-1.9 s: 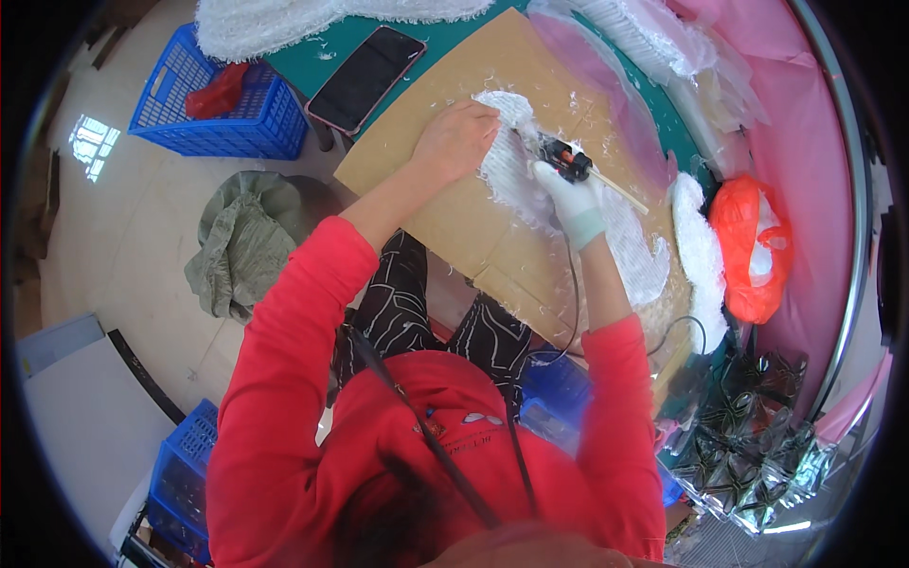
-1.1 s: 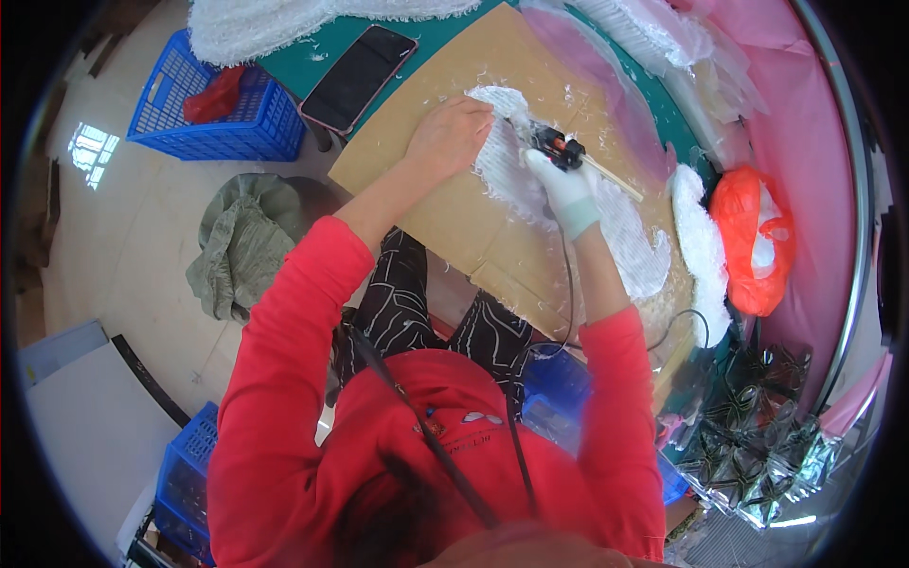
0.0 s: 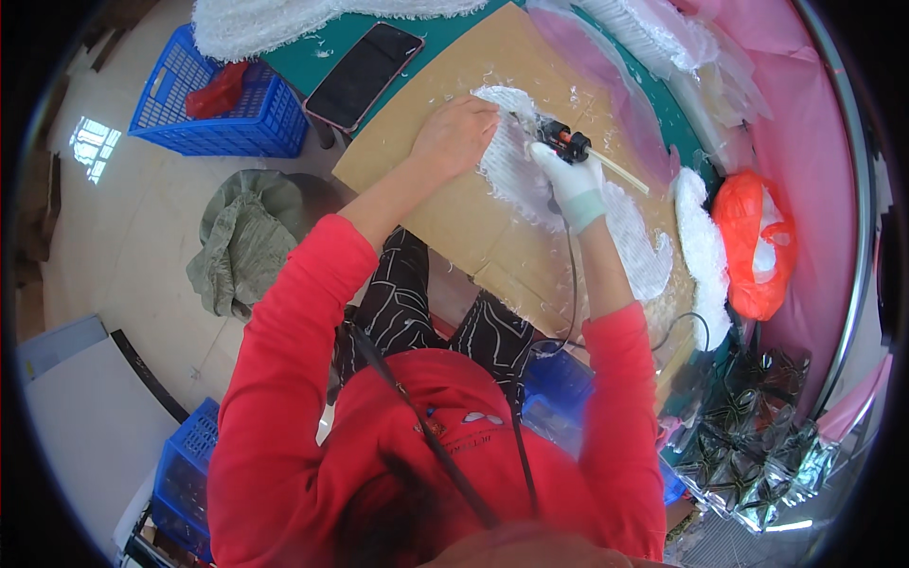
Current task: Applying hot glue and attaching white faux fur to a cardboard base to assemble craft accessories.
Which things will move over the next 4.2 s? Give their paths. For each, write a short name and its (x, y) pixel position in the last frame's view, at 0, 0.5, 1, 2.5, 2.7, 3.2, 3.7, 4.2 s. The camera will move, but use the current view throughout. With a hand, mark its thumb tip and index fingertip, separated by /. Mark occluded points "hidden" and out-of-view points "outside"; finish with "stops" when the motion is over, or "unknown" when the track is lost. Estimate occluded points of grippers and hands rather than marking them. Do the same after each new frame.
black hot glue gun: (560, 139) (556, 145) (560, 146) (569, 160) (576, 160) (573, 159) stops
right hand: (533, 151)/(536, 152) (531, 157)/(536, 159) (535, 154)/(538, 153) (550, 167)/(551, 162) (551, 169)/(553, 166) (549, 165)/(546, 162) (541, 167)/(546, 157) (541, 169)/(546, 158)

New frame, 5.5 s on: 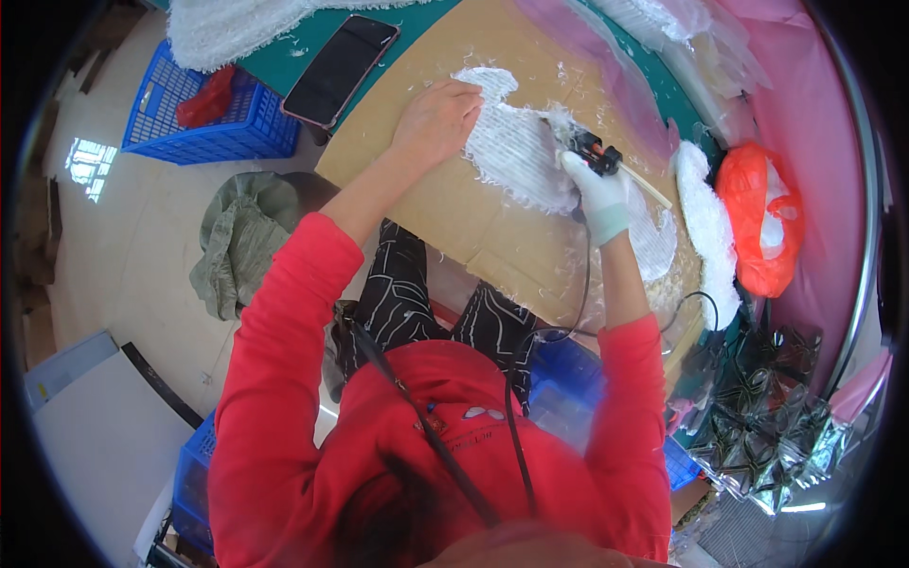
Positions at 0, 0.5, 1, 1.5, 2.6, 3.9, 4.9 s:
black hot glue gun: (591, 149) (596, 151) (596, 149) (600, 150) (561, 104) (539, 96) (542, 94)
right hand: (564, 159)/(564, 158) (569, 158)/(571, 158) (572, 154)/(571, 154) (573, 154)/(575, 154) (535, 114)/(538, 117) (512, 110)/(516, 111) (514, 103)/(518, 108)

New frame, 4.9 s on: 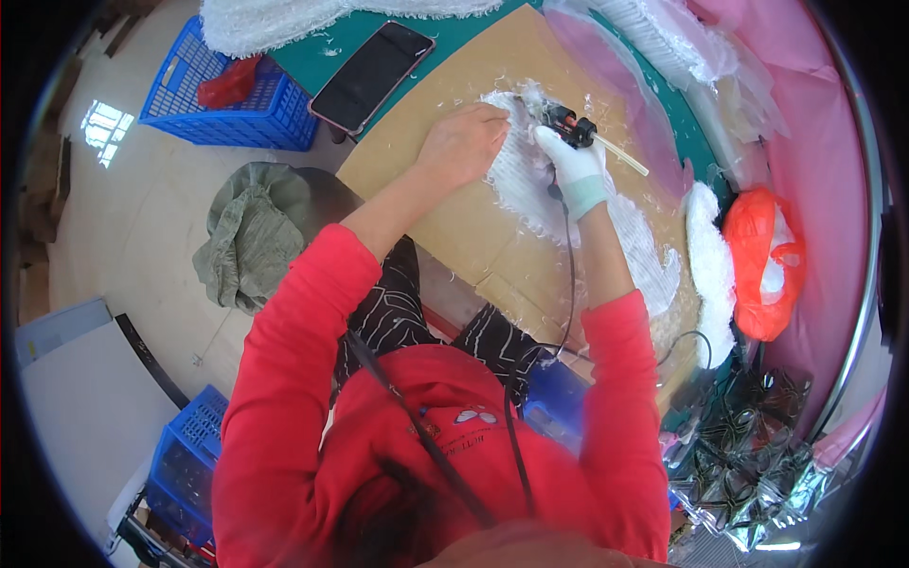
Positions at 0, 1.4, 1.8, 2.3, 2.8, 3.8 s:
black hot glue gun: (565, 124) (576, 130) (576, 133) (581, 136) (560, 129) (548, 122)
right hand: (538, 130)/(541, 135) (549, 139)/(552, 139) (548, 140)/(552, 142) (553, 143)/(557, 143) (533, 142)/(535, 141) (523, 138)/(526, 134)

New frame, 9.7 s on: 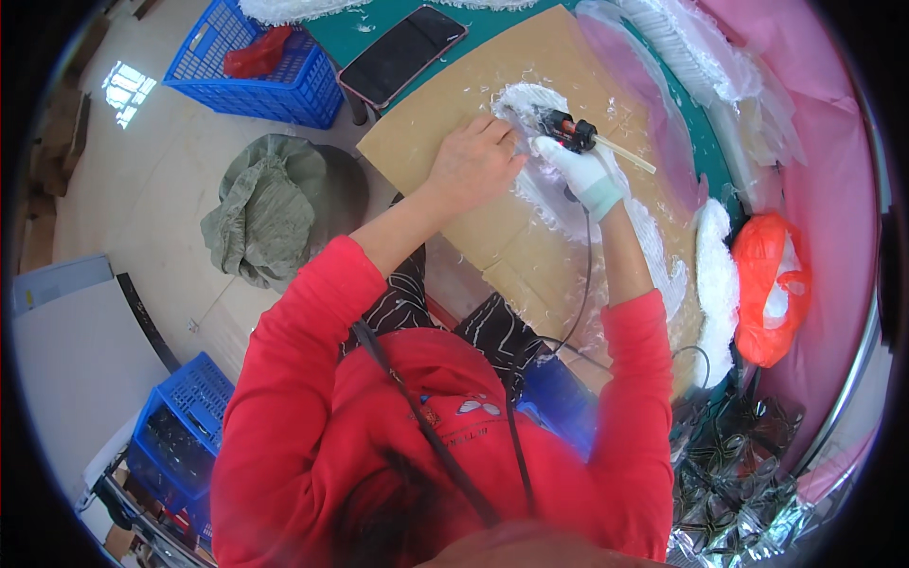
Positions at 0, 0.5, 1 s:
black hot glue gun: (565, 128) (566, 131) (604, 117)
right hand: (539, 142)/(547, 140) (540, 143)/(547, 137) (586, 118)/(574, 114)

